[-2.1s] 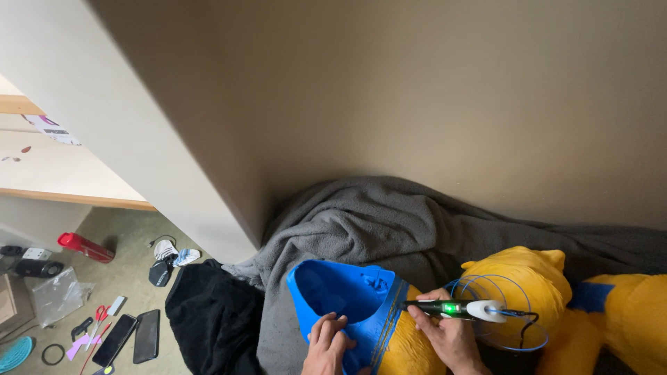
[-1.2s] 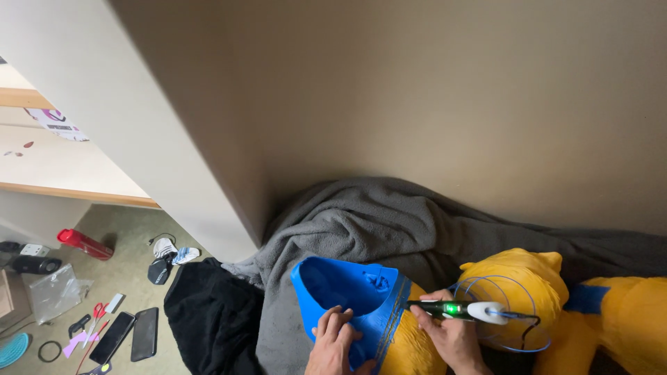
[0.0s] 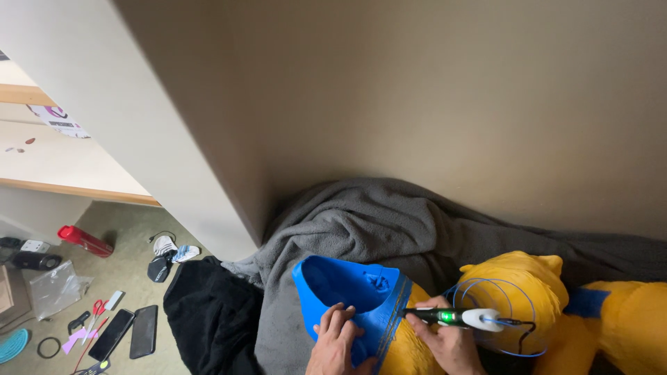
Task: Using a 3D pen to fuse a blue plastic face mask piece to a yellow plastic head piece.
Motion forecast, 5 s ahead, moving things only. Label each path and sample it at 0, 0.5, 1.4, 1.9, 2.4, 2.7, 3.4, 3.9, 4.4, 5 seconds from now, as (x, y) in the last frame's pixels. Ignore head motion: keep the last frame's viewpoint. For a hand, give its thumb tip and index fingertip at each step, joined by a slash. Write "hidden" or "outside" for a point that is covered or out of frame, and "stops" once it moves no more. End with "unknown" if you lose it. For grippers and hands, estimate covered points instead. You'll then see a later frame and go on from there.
black and white 3D pen: (455, 318) (459, 311) (461, 324) (460, 328) (460, 316) (460, 303) (451, 317) (458, 303) (452, 316) (461, 297)
right hand: (410, 319)/(420, 308) (416, 307)/(426, 300) (418, 323)/(428, 313) (418, 324)/(427, 315) (415, 316)/(422, 306) (418, 300)/(427, 294) (409, 320)/(418, 314) (417, 299)/(426, 294) (411, 317)/(420, 311) (419, 296)/(427, 291)

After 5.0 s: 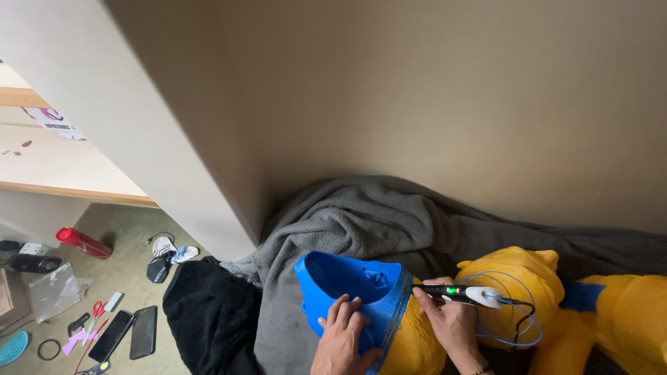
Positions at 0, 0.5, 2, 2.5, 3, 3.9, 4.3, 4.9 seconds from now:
black and white 3D pen: (457, 293) (456, 304) (461, 287) (464, 275) (463, 285) (464, 276) stops
right hand: (417, 293)/(424, 287) (416, 304)/(423, 297) (420, 291)/(425, 289) (424, 277)/(428, 277) (423, 287)/(428, 283) (424, 276)/(429, 278) stops

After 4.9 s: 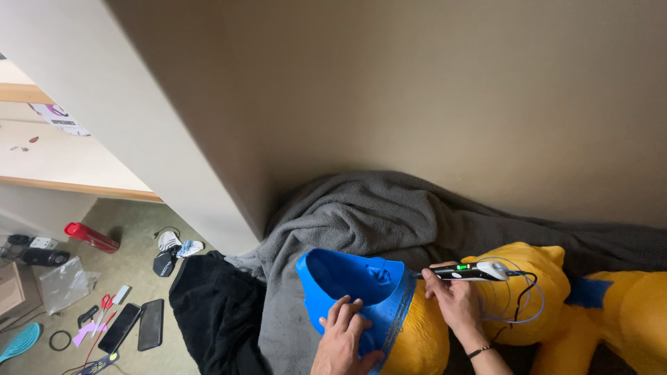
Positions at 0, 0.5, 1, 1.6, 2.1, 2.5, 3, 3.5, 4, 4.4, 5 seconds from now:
black and white 3D pen: (465, 272) (464, 282) (462, 297) (458, 309) (455, 311) (461, 300) (459, 306) (456, 309) (455, 311) (461, 301) (460, 312)
left hand: (376, 360)/(368, 325) (377, 357)/(367, 322) (381, 349)/(373, 311) (388, 335)/(384, 294) (391, 331)/(386, 289) (391, 330)/(388, 289) (391, 330)/(387, 288) (392, 329)/(389, 288) (392, 329)/(388, 287) (393, 329)/(389, 288) (388, 316)/(393, 283)
right hand: (426, 273)/(429, 272) (426, 283)/(430, 280) (420, 297)/(427, 290) (418, 307)/(427, 299) (415, 310)/(426, 300) (422, 296)/(430, 289) (420, 302)/(430, 294) (416, 308)/(426, 297) (417, 308)/(428, 298) (420, 300)/(430, 291) (422, 302)/(432, 294)

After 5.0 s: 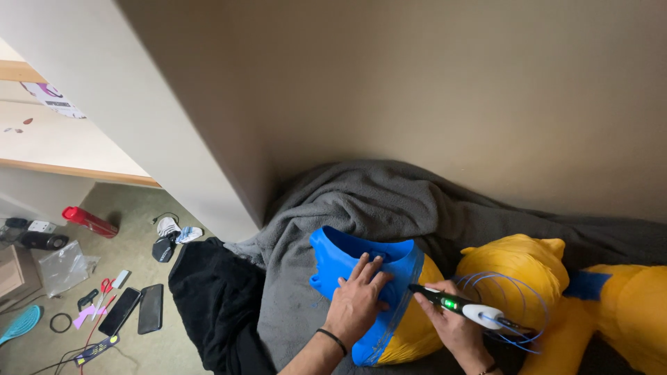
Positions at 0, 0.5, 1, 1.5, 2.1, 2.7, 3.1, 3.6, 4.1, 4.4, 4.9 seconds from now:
black and white 3D pen: (456, 305) (448, 320) (442, 326) (444, 322) (440, 331) (442, 331) (432, 341) (443, 325) (450, 308) (450, 313) (466, 298)
right hand: (418, 295)/(429, 287) (412, 310)/(425, 299) (409, 318)/(418, 305) (412, 308)/(424, 295) (408, 322)/(415, 307) (410, 318)/(419, 304) (403, 331)/(411, 318) (409, 314)/(417, 303) (415, 296)/(427, 286) (415, 301)/(427, 291) (428, 290)/(437, 282)

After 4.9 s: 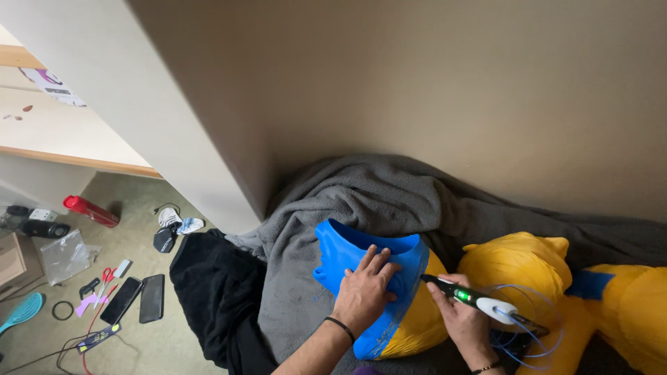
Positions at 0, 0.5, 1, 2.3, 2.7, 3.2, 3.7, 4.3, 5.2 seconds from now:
black and white 3D pen: (468, 297) (456, 312) (458, 302) (461, 305) (466, 293) (467, 291) (476, 284) (497, 313) (441, 264)
blue face mask joined to yellow head piece: (385, 290) (384, 289) (383, 289) (383, 288) (384, 287) (385, 287) (383, 286) (374, 284) (361, 277)
left hand: (393, 300)/(398, 266) (392, 300)/(398, 266) (392, 299)/(397, 266) (391, 300)/(397, 268) (392, 301)/(397, 268) (391, 301)/(397, 268) (391, 295)/(395, 258) (385, 268)/(386, 234) (357, 299)/(363, 233)
right hand: (429, 288)/(439, 280) (420, 303)/(430, 294) (421, 295)/(431, 286) (423, 296)/(434, 286) (429, 285)/(439, 277) (428, 287)/(438, 279) (435, 281)/(443, 273) (455, 304)/(457, 297) (405, 265)/(413, 257)

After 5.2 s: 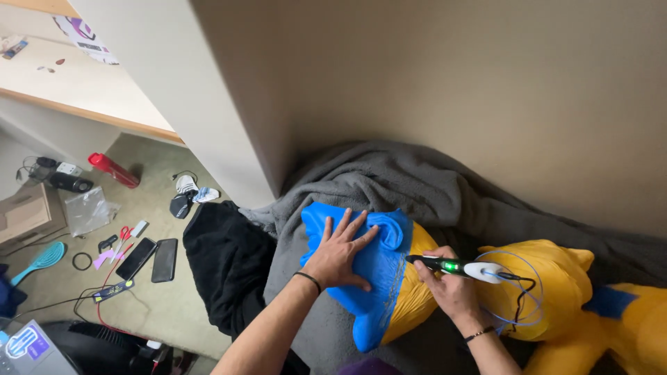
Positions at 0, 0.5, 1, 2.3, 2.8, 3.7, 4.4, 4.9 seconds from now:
black and white 3D pen: (455, 267) (448, 269) (444, 281) (443, 282) (446, 270) (445, 272) (440, 297) (432, 314)
right hand: (418, 264)/(427, 257) (411, 267)/(420, 258) (409, 278)/(416, 270) (408, 276)/(416, 267) (413, 264)/(421, 255) (411, 270)/(418, 261) (404, 293)/(413, 284) (399, 307)/(406, 297)

